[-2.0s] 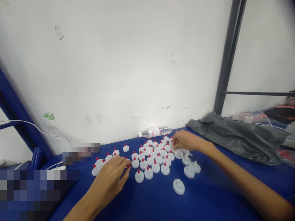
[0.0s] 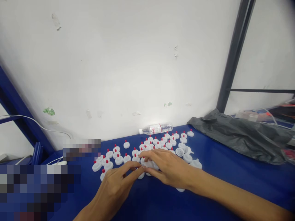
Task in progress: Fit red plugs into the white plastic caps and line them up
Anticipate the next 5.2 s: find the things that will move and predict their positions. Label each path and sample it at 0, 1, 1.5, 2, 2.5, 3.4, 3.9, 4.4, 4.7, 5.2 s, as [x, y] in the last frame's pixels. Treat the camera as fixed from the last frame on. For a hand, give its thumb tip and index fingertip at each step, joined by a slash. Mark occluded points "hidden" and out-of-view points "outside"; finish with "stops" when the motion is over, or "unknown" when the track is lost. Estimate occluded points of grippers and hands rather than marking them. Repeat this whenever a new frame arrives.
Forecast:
white plastic cap: [148, 164] [148, 167] [142, 173] [143, 179] [150, 152] [178, 140] [178, 140] hidden hidden hidden
white plastic cap: hidden hidden hidden hidden hidden hidden hidden [176, 136] [163, 139] [152, 165]
small red plug: hidden [143, 168] [146, 164] [148, 159] [151, 155] [177, 135] hidden hidden hidden hidden
small red plug: hidden hidden hidden hidden hidden hidden hidden hidden [136, 160] [144, 169]
left hand: [133, 172]/[146, 168] [136, 172]/[145, 170] [146, 179]/[143, 155] [150, 189]/[151, 180] [132, 165]/[134, 168] [122, 169]/[120, 172] [123, 169]/[125, 172] [129, 164]/[134, 162] [132, 164]/[138, 161] [138, 172]/[147, 168]
right hand: [145, 170]/[140, 159] [145, 173]/[143, 169] [148, 177]/[142, 176] [147, 185]/[142, 186] [153, 157]/[149, 155] [177, 137]/[176, 137] [179, 136]/[180, 136] [177, 134]/[179, 135] [161, 140]/[161, 140] [146, 169]/[146, 166]

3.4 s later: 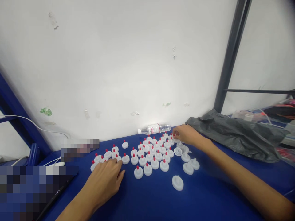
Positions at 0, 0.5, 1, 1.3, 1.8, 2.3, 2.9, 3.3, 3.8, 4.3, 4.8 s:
white plastic cap: hidden hidden [174, 136] [161, 139] [150, 165] [143, 168] [139, 174] [171, 134] [177, 143] hidden hidden
white plastic cap: [178, 151] [178, 151] [178, 151] [178, 151] [178, 151] [178, 151] [178, 151] [178, 151] [178, 151] [176, 147] [145, 162]
small red plug: hidden hidden hidden [134, 160] [142, 169] [143, 176] [144, 181] [169, 128] hidden hidden hidden
small red plug: hidden hidden hidden hidden hidden hidden hidden hidden hidden [134, 159] [139, 164]
left hand: [121, 169]/[119, 172] [121, 169]/[124, 172] [127, 164]/[132, 162] [131, 164]/[136, 161] [136, 172]/[145, 168] [142, 177]/[139, 156] [140, 177]/[143, 178] [130, 168]/[135, 166] [131, 169]/[134, 170] [131, 164]/[135, 162] [135, 169]/[142, 162]
right hand: [176, 137]/[175, 136] [177, 136]/[178, 135] [175, 134]/[177, 135] [160, 140]/[160, 140] [145, 168]/[144, 165] [145, 172]/[143, 171] [147, 175]/[141, 174] [170, 130]/[170, 130] [180, 141]/[178, 141] [174, 147]/[176, 147] [151, 164]/[146, 168]

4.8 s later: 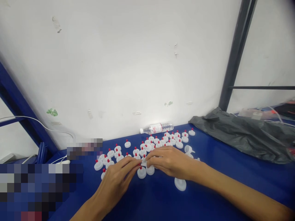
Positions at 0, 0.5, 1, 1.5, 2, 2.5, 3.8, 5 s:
white plastic cap: [147, 161] [148, 169] [144, 170] [143, 174] [142, 177] [146, 175] hidden hidden
white plastic cap: [188, 149] [188, 149] [188, 149] [188, 149] [188, 149] [188, 149] [189, 148] [149, 161]
left hand: [137, 168]/[143, 162] [139, 167]/[142, 163] [146, 175]/[140, 158] [148, 181]/[139, 164] [148, 184]/[140, 166] [144, 178]/[142, 153] [129, 165]/[132, 167] [138, 172]/[145, 164]
right hand: [153, 164]/[147, 167] [153, 167]/[145, 172] [151, 171]/[146, 171] [150, 176]/[145, 174] [149, 179]/[144, 176] [145, 171]/[142, 160] [189, 144]/[190, 147] [148, 172]/[147, 160]

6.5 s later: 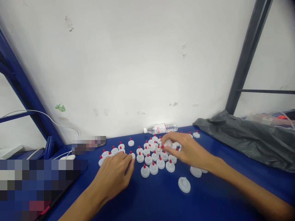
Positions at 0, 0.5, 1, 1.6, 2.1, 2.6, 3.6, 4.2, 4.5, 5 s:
white plastic cap: [167, 145] [194, 147] hidden hidden [192, 150] stops
white plastic cap: [194, 159] [194, 159] [192, 159] [165, 148] [157, 166] [153, 174] [191, 158] stops
white plastic cap: [196, 171] [196, 171] [196, 171] [196, 171] [196, 171] [196, 171] [196, 171] [194, 170] [167, 153] [156, 167]
small red plug: [163, 147] [194, 138] hidden hidden [193, 145] stops
small red plug: hidden hidden hidden hidden [152, 170] [153, 182] [190, 150] [190, 151] stops
small red plug: hidden hidden hidden hidden hidden hidden hidden [137, 165] [140, 166] [146, 169]
left hand: [133, 160]/[130, 169] [126, 166]/[120, 173] [129, 165]/[128, 172] [136, 163]/[143, 159] [146, 173]/[156, 171] [155, 187]/[150, 158] [129, 169]/[125, 176] [135, 167]/[137, 169] [141, 169]/[148, 166] [147, 175]/[153, 171]
right hand: [165, 148]/[162, 147] [193, 145]/[194, 145] [195, 159]/[192, 156] [164, 151]/[163, 150] [156, 170]/[152, 168] [156, 177]/[151, 179] [188, 153]/[190, 153] [194, 170]/[194, 169] [170, 155]/[168, 155] [157, 172]/[151, 171]

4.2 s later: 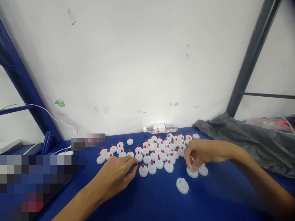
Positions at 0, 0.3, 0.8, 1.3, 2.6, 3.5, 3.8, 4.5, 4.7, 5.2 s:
white plastic cap: [192, 171] [166, 153] [155, 166] [154, 166] [182, 155] [184, 165] stops
white plastic cap: [203, 170] [203, 170] [203, 170] [203, 170] [203, 170] [187, 157] [166, 150] [157, 172] [157, 171] [151, 193]
small red plug: [136, 164] [139, 165] [144, 168] [152, 172] [179, 149] [185, 160] stops
small red plug: hidden hidden hidden hidden hidden hidden hidden [154, 180] [155, 179] [155, 206]
left hand: [133, 165]/[135, 168] [139, 168]/[146, 166] [145, 175]/[152, 171] [148, 174]/[153, 172] [126, 165]/[120, 171] [136, 166]/[140, 166] [138, 167]/[146, 164] [150, 184]/[157, 181] [154, 181]/[156, 180] [156, 218]/[154, 205]
right hand: [193, 172]/[192, 170] [169, 155]/[167, 156] [155, 172]/[149, 171] [155, 173]/[150, 171] [179, 152]/[184, 155] [190, 151]/[193, 154] [172, 156]/[170, 156] [156, 178]/[153, 178] [157, 176]/[153, 175] [158, 197]/[155, 203]

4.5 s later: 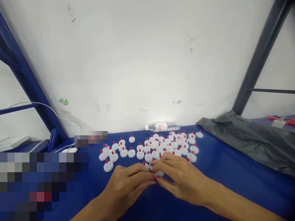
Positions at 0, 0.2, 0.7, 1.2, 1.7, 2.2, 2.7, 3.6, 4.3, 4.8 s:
white plastic cap: [158, 170] [157, 169] [151, 191] [173, 151] [188, 173] [183, 177] hidden hidden hidden hidden
white plastic cap: [183, 185] [183, 185] [183, 185] [183, 185] [183, 185] [169, 170] [157, 175] [157, 172] [152, 186] [155, 186]
small red plug: [154, 178] [155, 177] [155, 204] [169, 149] [190, 168] hidden hidden hidden hidden hidden
small red plug: hidden hidden hidden hidden [136, 167] [138, 161] [142, 165] [152, 174] [153, 195] [154, 180]
left hand: [150, 182]/[157, 179] [154, 179]/[157, 178] [156, 215]/[154, 203] [138, 169]/[133, 172] [134, 169]/[137, 165] [138, 163]/[139, 162] [148, 175]/[154, 173] [153, 177]/[154, 170] [159, 203]/[154, 201] [118, 140]/[122, 137]
right hand: [156, 176]/[154, 176] [157, 174]/[154, 173] [158, 196]/[155, 201] [169, 154]/[170, 153] [193, 176]/[185, 169] [172, 173]/[169, 172] [155, 179]/[153, 178] [156, 176]/[151, 173] [157, 194]/[149, 193] [159, 163]/[155, 155]

